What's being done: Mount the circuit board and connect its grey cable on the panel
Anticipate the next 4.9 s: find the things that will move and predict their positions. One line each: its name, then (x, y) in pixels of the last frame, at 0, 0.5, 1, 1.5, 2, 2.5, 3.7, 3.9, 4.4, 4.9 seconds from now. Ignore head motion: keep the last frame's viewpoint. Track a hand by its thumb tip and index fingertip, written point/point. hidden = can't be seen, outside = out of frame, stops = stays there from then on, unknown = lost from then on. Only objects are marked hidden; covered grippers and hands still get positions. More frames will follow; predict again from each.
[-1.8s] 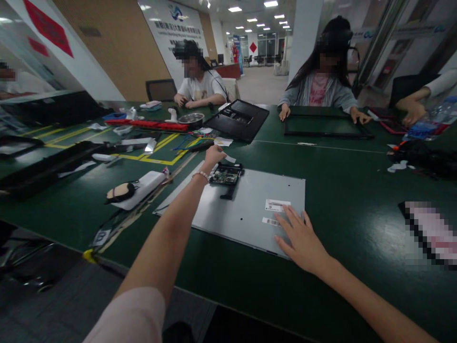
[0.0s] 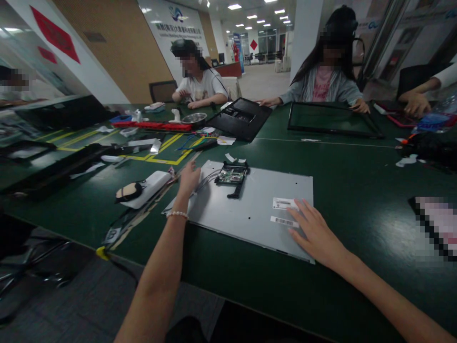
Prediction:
grey metal display panel: (250, 205) (256, 208) (276, 214) (290, 219) (307, 224) stops
circuit board in black bracket with grey cable: (232, 175) (232, 175) (232, 175) (232, 175) (232, 175) (232, 175) (296, 200) (297, 203) (300, 208) (298, 209)
left hand: (199, 170)/(196, 162) (203, 172)/(201, 167) (212, 174)/(214, 174) (220, 175)/(222, 176) (230, 175)/(233, 176) (249, 182)/(250, 169) (283, 212)/(287, 180) (284, 215)/(288, 181) (286, 222)/(290, 187) (244, 160)/(239, 155)
right hand: (292, 230)/(287, 210) (335, 191)/(332, 181) (344, 186)/(348, 176) (356, 182)/(361, 175) (355, 187)/(365, 175) (352, 196)/(355, 185) (351, 196)/(352, 185) unknown

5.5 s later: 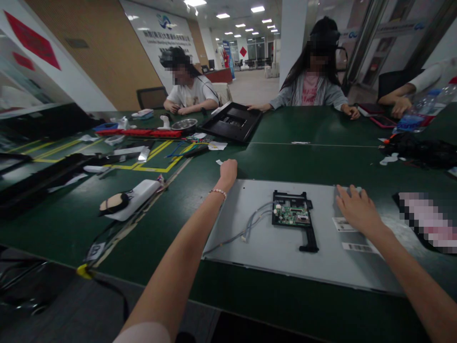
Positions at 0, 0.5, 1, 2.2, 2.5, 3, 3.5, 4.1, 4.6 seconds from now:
long white tape strip: (219, 162) (230, 171) (243, 182) (244, 188) (244, 188) (244, 188) hidden hidden (243, 185)
left hand: (235, 167)/(235, 169) (235, 170)/(238, 170) (249, 196)/(251, 193) (281, 232)/(283, 198) (281, 232)/(283, 198) (282, 233)/(283, 198) (260, 197)/(261, 180) (249, 192)/(255, 188) (249, 195)/(254, 193)

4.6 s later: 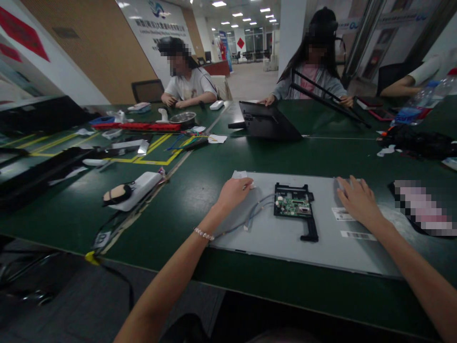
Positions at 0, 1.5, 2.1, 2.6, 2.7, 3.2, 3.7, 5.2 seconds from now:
long white tape strip: (243, 175) (236, 187) (239, 186) (239, 186) (239, 186) (239, 186) (240, 184) (253, 190)
short white tape piece: (253, 186) (251, 187) (305, 180) (301, 185) stops
left hand: (248, 186)/(253, 184) (239, 190)/(245, 188) (271, 204)/(275, 185) (287, 217)/(295, 191) (288, 218)/(295, 192) (276, 197)/(279, 180) (238, 177)/(240, 171) (253, 188)/(256, 187)
right hand: (340, 190)/(340, 179) (255, 187)/(254, 190) (309, 183)/(304, 182) (305, 187)/(302, 189) (305, 187)/(302, 190) (305, 190)/(300, 188) (305, 188)/(301, 189) (304, 203)/(295, 193)

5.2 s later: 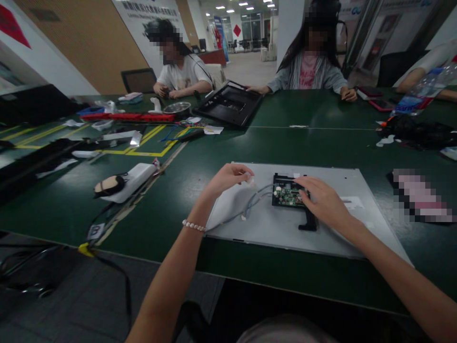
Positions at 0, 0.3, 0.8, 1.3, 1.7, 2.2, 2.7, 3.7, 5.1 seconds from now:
grey metal display panel: (296, 207) (296, 207) (296, 207) (296, 207) (296, 207) (296, 207) (296, 207) (296, 207) (241, 193)
long white tape strip: (249, 180) (256, 199) (255, 200) (257, 200) (256, 200) (258, 201) (259, 204) (188, 180) (188, 180)
left hand: (249, 178)/(253, 178) (251, 191)/(257, 191) (249, 193)/(255, 192) (247, 194)/(253, 195) (250, 195)/(254, 197) (254, 200)/(255, 196) (254, 199)/(254, 197) (252, 209)/(250, 199) (261, 231)/(262, 213)
right hand: (302, 193)/(293, 183) (282, 216)/(268, 200) (264, 226)/(255, 221) (262, 226)/(254, 219) (261, 226)/(253, 215) (260, 233)/(255, 218) (264, 244)/(259, 224) (394, 224)/(391, 207) (287, 234)/(283, 209)

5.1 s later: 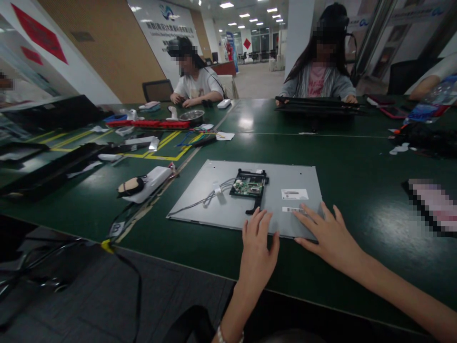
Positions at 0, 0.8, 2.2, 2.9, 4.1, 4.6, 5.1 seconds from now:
grey metal display panel: (253, 195) (237, 188) (237, 184) stops
circuit board in black bracket with grey cable: (248, 186) (248, 186) (226, 161) stops
short white tape piece: (258, 171) (258, 171) (258, 171) hidden hidden (233, 149) (232, 151)
left hand: (273, 233)/(275, 216) (272, 235)/(275, 216) (234, 172)/(229, 164) (232, 151)/(231, 148) unknown
right hand: (299, 238)/(294, 214) (274, 222)/(271, 202) (268, 205)/(265, 193) unknown

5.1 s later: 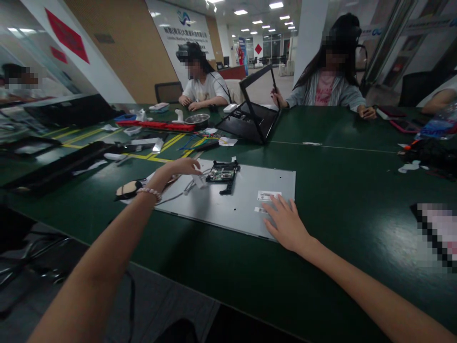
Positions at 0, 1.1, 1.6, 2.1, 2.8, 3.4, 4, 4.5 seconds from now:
grey metal display panel: (234, 196) (234, 196) (234, 196) (234, 196) (239, 202) (262, 212) (293, 225) (311, 232)

